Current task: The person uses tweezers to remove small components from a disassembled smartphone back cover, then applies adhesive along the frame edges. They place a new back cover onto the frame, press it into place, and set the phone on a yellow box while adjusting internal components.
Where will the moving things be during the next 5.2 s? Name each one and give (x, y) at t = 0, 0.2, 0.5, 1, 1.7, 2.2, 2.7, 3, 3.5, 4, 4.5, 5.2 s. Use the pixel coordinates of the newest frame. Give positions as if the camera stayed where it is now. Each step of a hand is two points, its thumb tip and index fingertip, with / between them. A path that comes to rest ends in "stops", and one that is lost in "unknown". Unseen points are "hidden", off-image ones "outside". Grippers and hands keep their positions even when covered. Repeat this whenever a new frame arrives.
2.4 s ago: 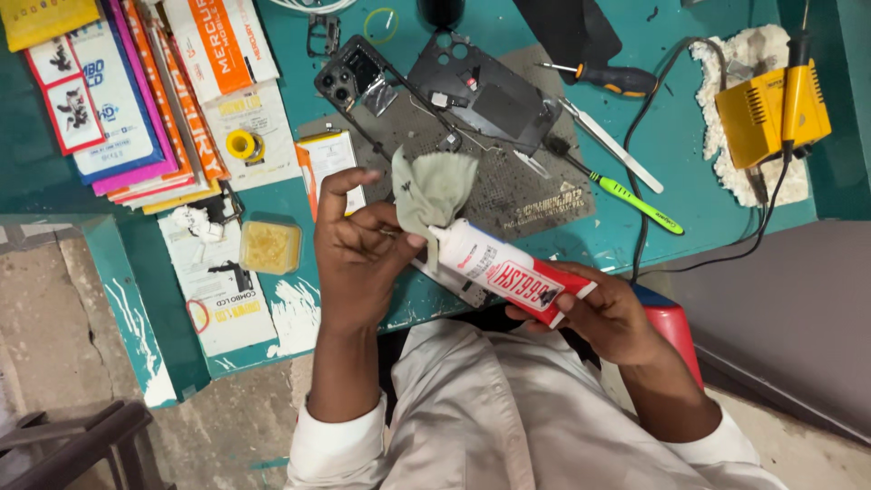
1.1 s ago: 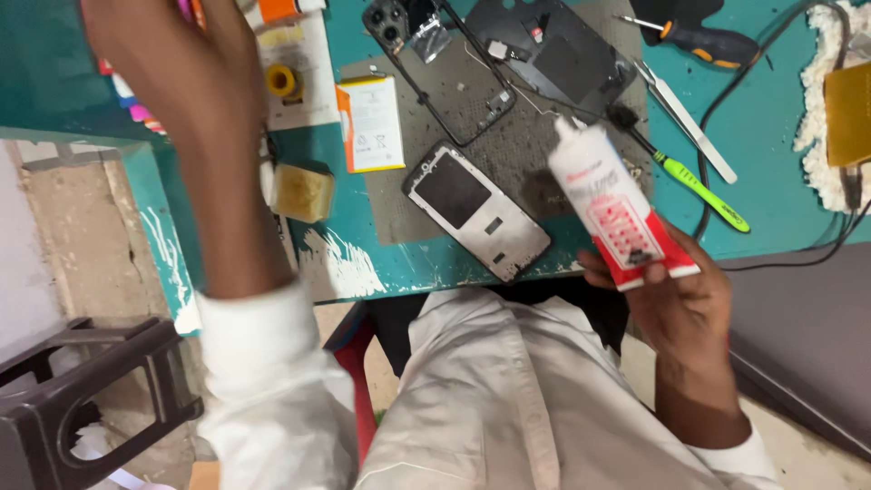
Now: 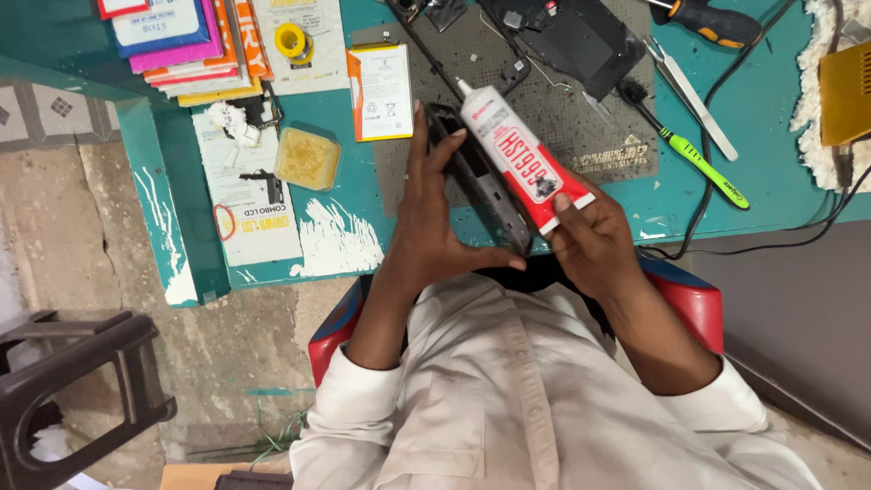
red and white glue tube: (520, 157) (503, 145) (471, 52) (516, 160) (497, 157) (492, 153) (503, 167) (515, 188) (540, 226) (565, 264) (628, 189) (534, 113)
silver phone chassis with black rim: (479, 184) (467, 178) (458, 188) (459, 186) (452, 186) (448, 185) (450, 186) (450, 187) (452, 187) (452, 185) (442, 194) (482, 219)
left hand: (521, 261)/(453, 133) (523, 258)/(439, 144) (513, 260)/(428, 163) (511, 274)/(396, 128) (511, 273)/(390, 133) (513, 270)/(392, 132) (512, 271)/(393, 133) (510, 272)/(392, 132) (513, 276)/(390, 131) (514, 275)/(391, 133) (523, 280)/(399, 174) (512, 300)/(449, 178)
right hand: (563, 197)/(540, 168) (548, 183)/(524, 158) (521, 92)/(505, 72) (571, 197)/(567, 153) (555, 208)/(539, 157) (561, 204)/(537, 152) (577, 219)/(544, 166) (592, 237)/(558, 189) (634, 286)/(588, 228) (654, 312)/(614, 268) (686, 236)/(682, 212) (589, 162)/(560, 143)

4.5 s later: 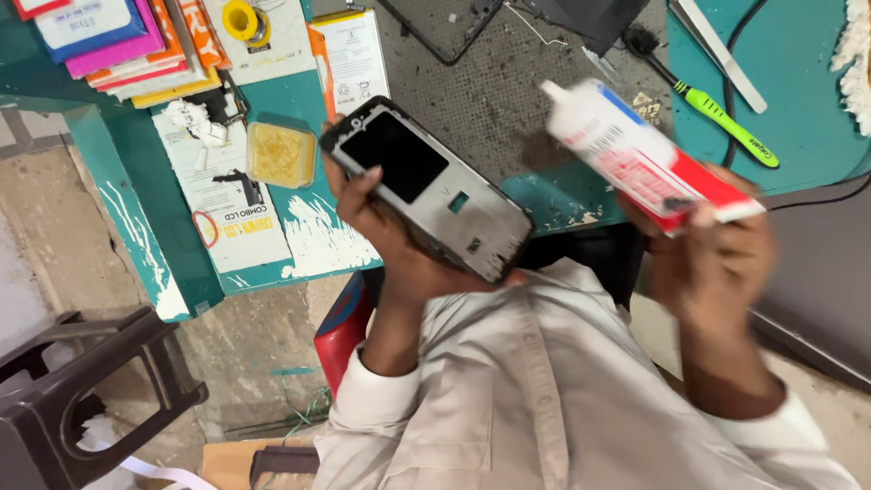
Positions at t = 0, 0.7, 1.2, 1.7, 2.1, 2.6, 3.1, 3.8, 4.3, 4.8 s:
red and white glue tube: (640, 157) (528, 78) (621, 98) (518, 161) (506, 160) (501, 153) (502, 153) (530, 174) (534, 115) (470, 133)
silver phone chassis with black rim: (427, 189) (476, 208) (387, 216) (409, 224) (409, 223) (410, 221) (409, 222) (409, 222) (468, 194) (483, 211)
left hand: (527, 270)/(377, 170) (515, 296)/(437, 164) (471, 222)/(331, 190) (488, 230)/(355, 213) (488, 229)/(365, 211) (488, 228)/(361, 213) (487, 232)/(350, 219) (486, 228)/(357, 212) (490, 210)/(491, 204) (531, 272)/(500, 205)
right hand: (707, 206)/(703, 178) (594, 131)/(561, 110) (687, 147)/(687, 111) (583, 180)/(576, 147) (572, 176)/(563, 145) (566, 164)/(556, 136) (574, 164)/(552, 133) (631, 200)/(579, 161) (612, 143)/(582, 121) (546, 137)/(512, 121)

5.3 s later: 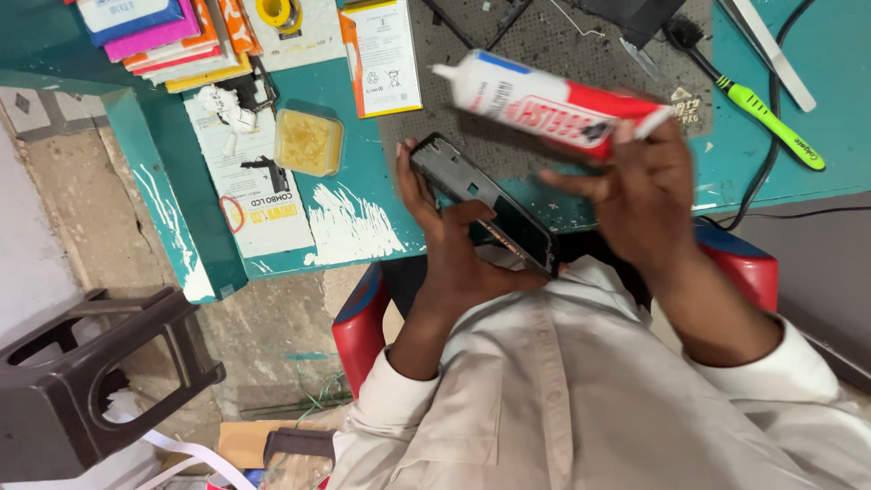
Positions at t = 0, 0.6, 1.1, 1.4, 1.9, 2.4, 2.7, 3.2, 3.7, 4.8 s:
red and white glue tube: (555, 106) (529, 148) (528, 152) (524, 154) (525, 164) (531, 160) (525, 156) (524, 157) (540, 174) (643, 267)
left hand: (554, 263)/(478, 201) (554, 276)/(418, 183) (553, 276)/(417, 180) (554, 274)/(416, 179) (557, 272)/(418, 179) (556, 273)/(421, 179) (558, 273)/(418, 178) (558, 274)/(417, 178) (554, 271)/(416, 177) (557, 274)/(409, 185)
right hand: (625, 130)/(605, 106) (593, 167)/(585, 134) (594, 166)/(586, 137) (587, 172)/(580, 144) (610, 199)/(572, 163) (602, 181)/(589, 153) (593, 176)/(582, 148) (594, 179)/(582, 150) (622, 204)/(596, 170) (734, 293)/(717, 269)

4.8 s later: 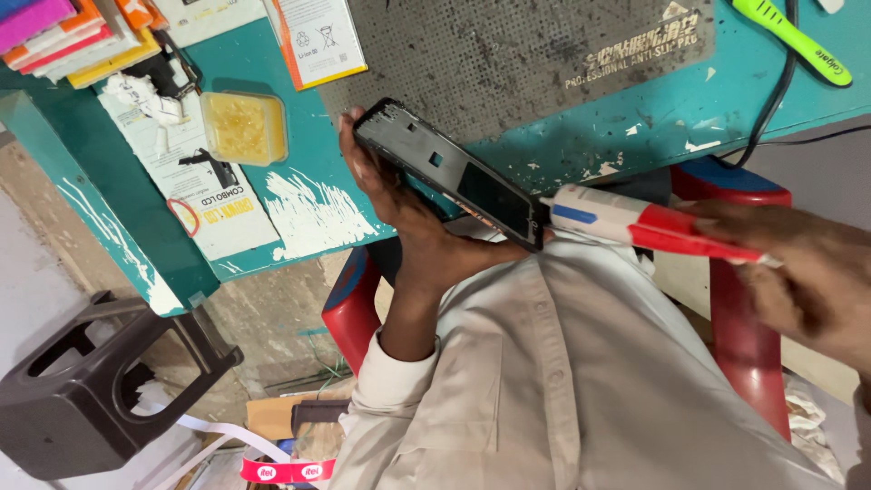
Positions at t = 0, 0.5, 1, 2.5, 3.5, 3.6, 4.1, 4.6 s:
red and white glue tube: (640, 223) (550, 37) (489, 31) (513, 137) (636, 157) (612, 172) (586, 170) (588, 179)
silver phone chassis with black rim: (449, 174) (457, 187) (454, 181) (394, 218) (412, 228) stops
left hand: (544, 243)/(354, 171) (564, 227)/(417, 216) (467, 271)/(398, 108) (488, 225)/(378, 151) (492, 237)/(362, 202) (496, 236)/(368, 206) (498, 239)/(372, 173) (495, 241)/(394, 157)
right hand: (742, 245)/(723, 219) (653, 93)/(605, 50) (604, 64)/(562, 50) (586, 143)/(575, 115) (711, 163)/(706, 137) (691, 181)/(685, 157) (660, 169)/(655, 148) (679, 184)/(669, 158)

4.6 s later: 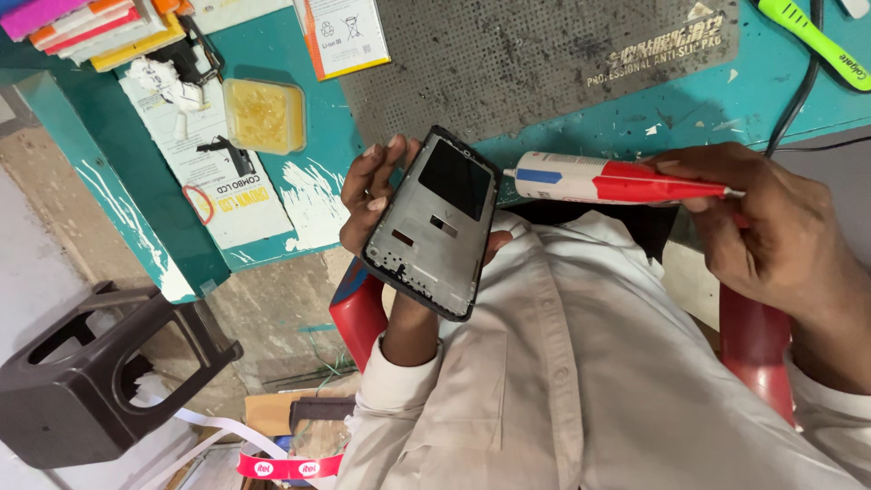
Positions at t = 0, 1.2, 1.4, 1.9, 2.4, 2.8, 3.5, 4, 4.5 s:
red and white glue tube: (608, 180) (759, 93) (583, 66) (222, 285) (247, 285) (290, 260) (621, 230) (506, 304) (484, 333)
silver phone chassis with black rim: (431, 223) (497, 117) stops
small white glue cap: (180, 127) (180, 127) (180, 127) (180, 127) hidden hidden (677, 10) (600, 60) (582, 87)
left hand: (512, 239)/(415, 152) (484, 45)/outside (470, 140)/(423, 33) (283, 260)/(277, 219) (298, 256)/(295, 223) (364, 233)/(358, 202) (617, 201)/(605, 143) (598, 221)/(577, 158) (588, 238)/(569, 156)
right hand: (700, 187)/(691, 161) (792, 120)/(762, 94) (680, 114)/(645, 97) (414, 66)/(406, 52) (196, 109)/(185, 105) (226, 50)/(216, 19) (678, 25)/outside (613, 62)/(626, 22) (595, 88)/(605, 47)

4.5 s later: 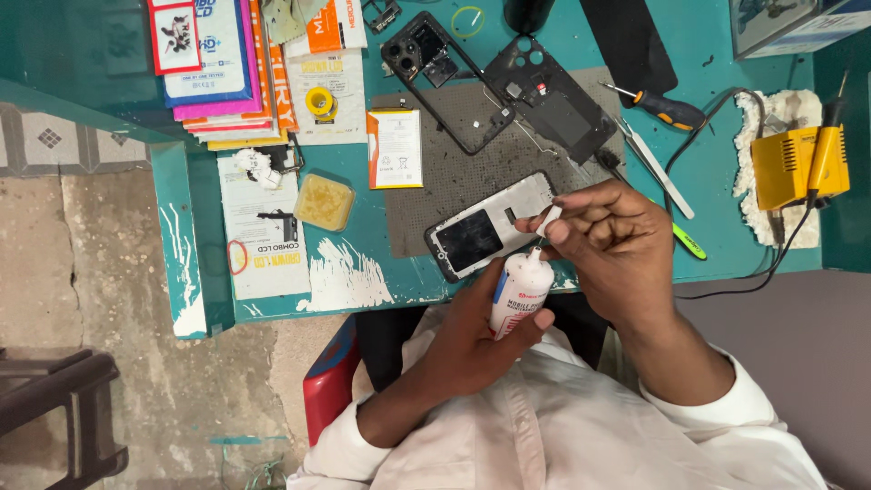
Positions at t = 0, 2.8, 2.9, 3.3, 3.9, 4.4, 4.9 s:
red and white glue tube: (520, 297) (390, 241) stops
small white glue cap: (548, 220) (390, 193) stops
yellow Meetoo pouch: hidden hidden hidden (447, 136) (396, 125) (436, 156) (428, 150)
replacement phone display: hidden hidden hidden hidden (509, 206) (536, 207) (536, 208)
right hand: (555, 224)/(561, 203) (592, 235)/(592, 206) (597, 216)/(599, 175) (518, 185)/(506, 145) (542, 197)/(509, 162) (528, 234)/(535, 205) (500, 262)/(567, 172)

